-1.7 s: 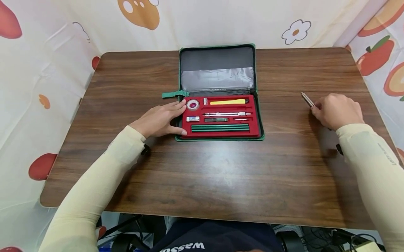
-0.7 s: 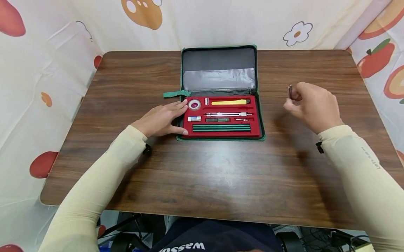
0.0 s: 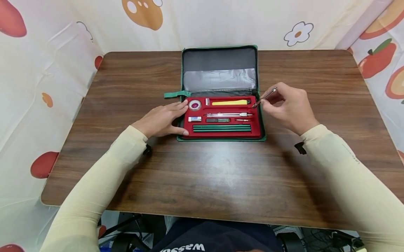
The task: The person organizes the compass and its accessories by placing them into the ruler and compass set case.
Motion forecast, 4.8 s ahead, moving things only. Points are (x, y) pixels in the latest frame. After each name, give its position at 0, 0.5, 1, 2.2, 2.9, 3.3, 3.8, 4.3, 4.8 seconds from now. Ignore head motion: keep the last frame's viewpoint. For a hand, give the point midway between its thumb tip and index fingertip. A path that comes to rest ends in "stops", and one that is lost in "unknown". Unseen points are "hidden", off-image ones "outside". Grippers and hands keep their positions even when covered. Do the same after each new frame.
silver metal compass: (265, 97) (256, 97) (232, 101) (223, 110) (222, 110) (223, 110) (228, 109) stops
right hand: (266, 98) (258, 100) (236, 103) (231, 112) (230, 112) (229, 113) (242, 107) (253, 94) (256, 84)

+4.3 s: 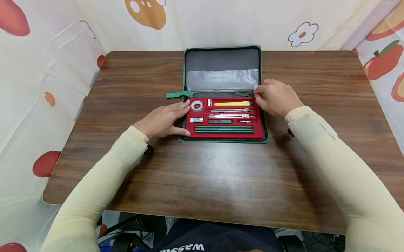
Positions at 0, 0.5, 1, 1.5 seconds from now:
right hand: (257, 95) (259, 85) (260, 76) (263, 68)

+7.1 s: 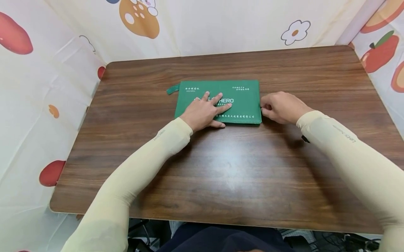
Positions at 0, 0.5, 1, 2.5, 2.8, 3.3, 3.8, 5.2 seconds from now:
green zippered compass set case: (218, 102) (219, 101) (219, 100) (231, 96) (232, 95) (234, 95) (235, 92) (223, 93)
left hand: (229, 115) (230, 113) (223, 111) (213, 122) (215, 124) (215, 127) (216, 105) (219, 127)
right hand: (268, 110) (268, 123) (263, 125) (249, 119) (242, 125) (231, 135) (245, 125) (250, 130)

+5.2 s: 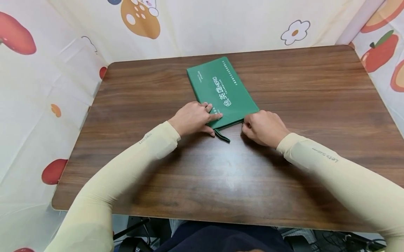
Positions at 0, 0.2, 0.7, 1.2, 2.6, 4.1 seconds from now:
green zippered compass set case: (223, 92) (222, 92) (222, 92) (220, 93) (233, 118) (200, 96)
left hand: (219, 126) (218, 126) (218, 126) (216, 124) (196, 123) (184, 106)
right hand: (249, 129) (240, 131) (221, 137) (237, 106) (266, 106) (222, 107)

